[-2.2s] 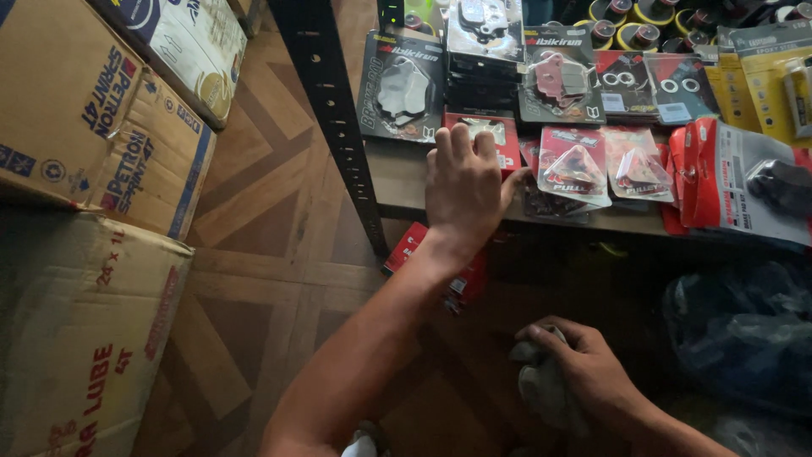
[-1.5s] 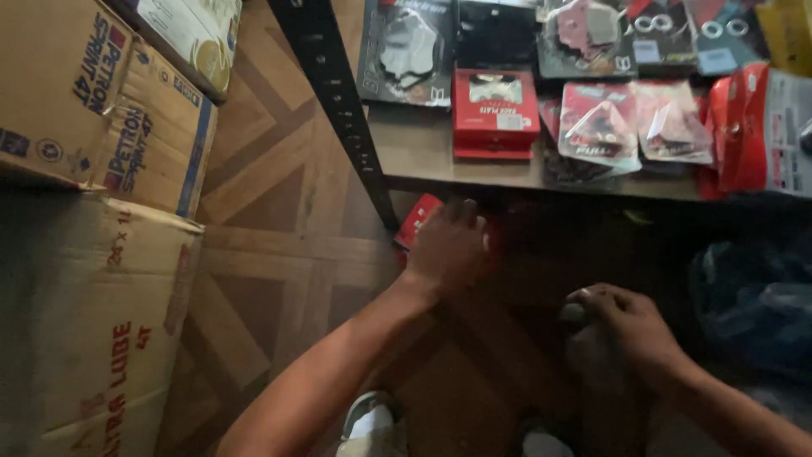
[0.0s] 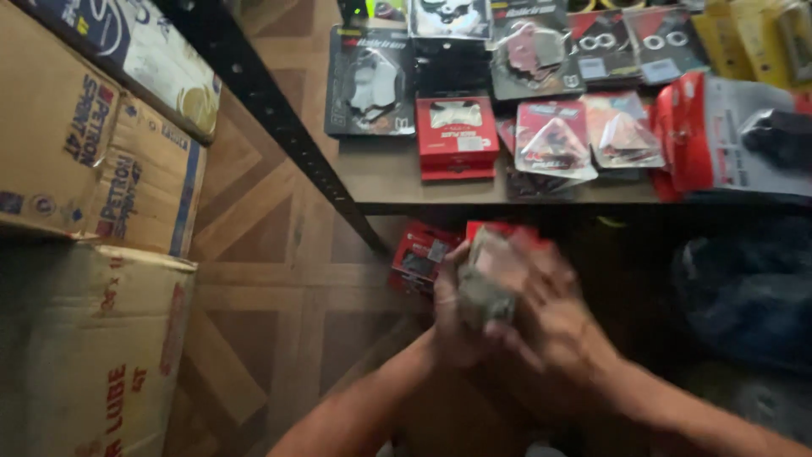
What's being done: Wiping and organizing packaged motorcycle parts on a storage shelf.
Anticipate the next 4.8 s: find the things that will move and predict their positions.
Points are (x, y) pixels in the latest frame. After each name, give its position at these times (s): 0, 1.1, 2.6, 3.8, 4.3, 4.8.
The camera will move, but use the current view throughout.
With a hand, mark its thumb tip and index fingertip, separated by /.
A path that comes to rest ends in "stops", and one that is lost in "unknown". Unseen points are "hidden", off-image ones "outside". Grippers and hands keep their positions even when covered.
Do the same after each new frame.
grey wiping cloth: (488, 286) (518, 289) (567, 279) (612, 267) (599, 271) (601, 274)
red back plate box: (505, 254) (557, 246) (522, 240) (448, 129) (454, 119) (457, 103)
left hand: (461, 243)/(509, 248) (513, 292)/(535, 254) (492, 265)/(481, 220) (446, 175)/(435, 178) (443, 160)/(429, 125) (449, 140)/(428, 108)
right hand: (513, 307)/(509, 255) (516, 318)/(525, 252) (541, 298)/(533, 266) (617, 230)/(575, 233) (598, 234)/(564, 238) (598, 237)/(568, 242)

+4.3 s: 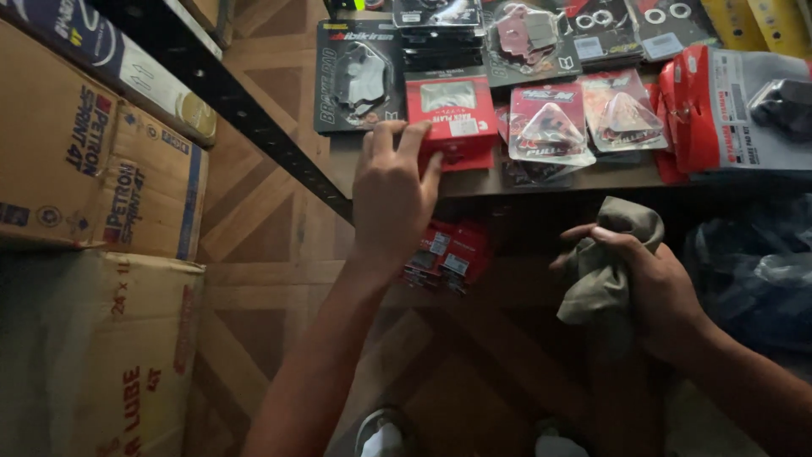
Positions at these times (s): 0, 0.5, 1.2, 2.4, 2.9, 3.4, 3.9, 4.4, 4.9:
grey wiping cloth: (606, 269) (608, 272) (589, 281) (543, 314) (541, 299) (574, 331) (541, 318) (508, 298) (511, 280)
red back plate box: (450, 118) (453, 102) (448, 96) stops
red spark plug cap box: (462, 253) (462, 253) (471, 241) (519, 277) (524, 264) (471, 237) (466, 292) (453, 274) (449, 239)
left hand: (441, 160)/(425, 126) (446, 140)/(424, 108) (464, 264)/(458, 255) (495, 245)/(530, 253) (488, 230)/(535, 247) (430, 204)/(498, 226) (432, 203)/(478, 253) (434, 289)/(439, 252) (440, 268)/(433, 220)
right hand: (604, 231)/(570, 236) (605, 233)/(574, 240) (585, 244)/(561, 252) (537, 310)/(551, 261) (542, 351)/(518, 311) (569, 340)/(546, 309) (525, 287)/(465, 242) (510, 289)/(464, 229) (505, 297)/(489, 227)

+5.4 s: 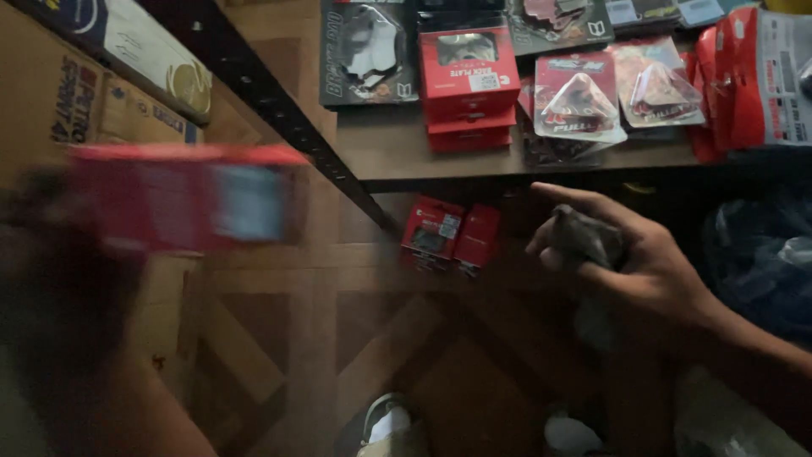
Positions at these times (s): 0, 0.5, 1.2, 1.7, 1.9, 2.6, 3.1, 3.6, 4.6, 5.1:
grey wiping cloth: (589, 260) (588, 271) (586, 276) (598, 273) (594, 269) (550, 252) (526, 264) (552, 222) (540, 280) (544, 357)
red spark plug cap box: (190, 199) (319, 112) (374, 133) stops
red spark plug cap box: (476, 236) (476, 236) (476, 236) (476, 236) (476, 236) (522, 267) (531, 300) (559, 313) (499, 261) (497, 266)
left hand: (244, 214)/(271, 217) (259, 130)/(279, 137) (323, 138)/(324, 145) (399, 256)/(396, 253) (486, 259)/(470, 236) (506, 238)/(530, 249) (488, 235)/(537, 255) (556, 280)/(549, 226) (470, 218)/(513, 229) (481, 235)/(484, 183)
right hand: (560, 274)/(537, 190) (570, 288)/(547, 225) (571, 295)/(552, 241) (575, 282)/(574, 246) (569, 273)/(572, 248) (552, 276)/(549, 239) (539, 321)/(527, 272) (558, 281)/(552, 225) (583, 303)/(565, 285) (540, 290)/(521, 303)

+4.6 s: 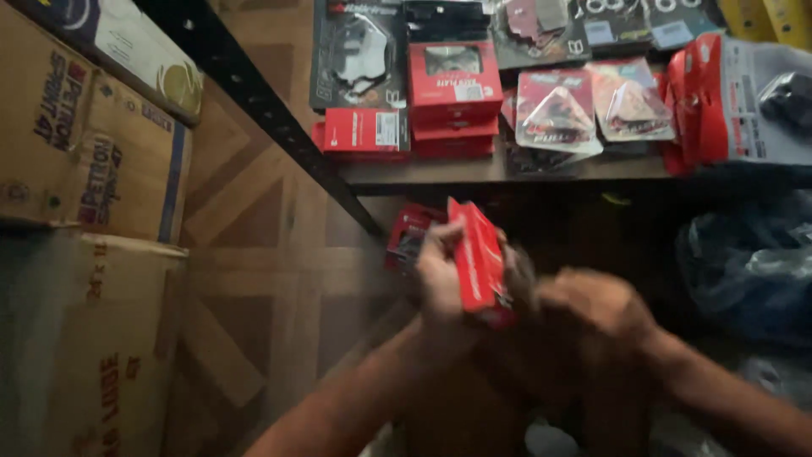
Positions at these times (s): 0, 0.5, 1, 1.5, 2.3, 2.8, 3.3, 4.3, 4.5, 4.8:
grey wiping cloth: (521, 282) (523, 356) (520, 241) (551, 294) (534, 289) (528, 307) (536, 310) (538, 305) stops
red spark plug cap box: (480, 260) (477, 264) (510, 273) (503, 273) (341, 243) (188, 70) (348, 103) (348, 110) stops
left hand: (455, 220)/(496, 231) (464, 235)/(469, 186) (524, 291)/(490, 196) (487, 263)/(476, 256) (261, 272)/(269, 254) (148, 94)/(147, 91) (289, 85)/(288, 98) (288, 101)/(281, 128) (281, 97)/(287, 119) (265, 97)/(293, 121)
right hand: (562, 305)/(545, 287) (521, 291)/(503, 303) (525, 289)/(528, 269) (527, 292)/(534, 245) (521, 288)/(526, 262) (520, 306)/(520, 279) (523, 309)/(522, 280) (526, 305)/(525, 279) stops

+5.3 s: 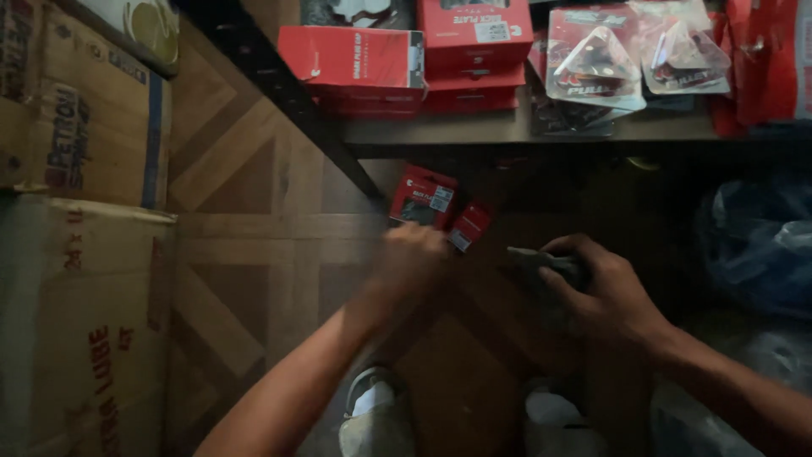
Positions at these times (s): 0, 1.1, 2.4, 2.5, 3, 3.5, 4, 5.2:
grey wiping cloth: (553, 277) (544, 253) (533, 295) (526, 292) (563, 296) (599, 260) (568, 278) (582, 277)
red spark plug cap box: (471, 225) (546, 230) (525, 223) (495, 219) (551, 259) (524, 254) (480, 217) outside
left hand: (434, 246)/(428, 248) (516, 222)/(529, 231) (483, 186)/(516, 201) (456, 172)/(496, 192) (541, 227)/(521, 215) (519, 223)/(509, 208) (459, 176)/(466, 181) (92, 134)/(118, 114)
right hand: (541, 274)/(544, 251) (548, 286)/(542, 250) (527, 295)/(522, 271) (519, 299)/(514, 271) (552, 251)/(557, 246) (581, 223)/(585, 222) (550, 279)/(554, 259) (567, 261)/(561, 254)

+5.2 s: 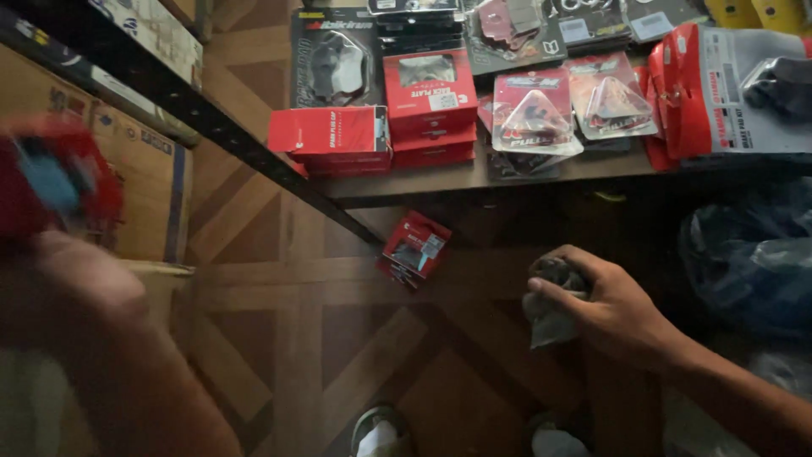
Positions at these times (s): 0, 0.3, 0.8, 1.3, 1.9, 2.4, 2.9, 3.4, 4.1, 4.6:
grey wiping cloth: (553, 302) (537, 312) (544, 321) (544, 316) (545, 314) (542, 318) (466, 299) (510, 229) (513, 261) (526, 216)
red spark plug cap box: (57, 184) (123, 82) (283, 73) (319, 111) stops
red back plate box: (415, 246) (415, 246) (415, 246) (415, 246) (415, 246) (417, 235) (484, 264) (468, 279) (464, 298) (467, 284)
left hand: (127, 205)/(147, 188) (98, 134)/(122, 129) (221, 81)/(235, 104) (251, 118)/(268, 114) (313, 227)/(309, 245) (430, 264)/(403, 213) (460, 275)/(478, 270) (455, 260)/(493, 255) (436, 262)/(471, 227) (425, 239)/(491, 224)
right hand: (538, 288)/(534, 281) (521, 301)/(520, 293) (524, 307)/(522, 295) (527, 304)/(527, 295) (523, 302)/(527, 291) (523, 306)/(529, 287) (486, 322)/(477, 273) (509, 283)/(507, 213) (513, 304)/(507, 248) (536, 248)/(521, 212)

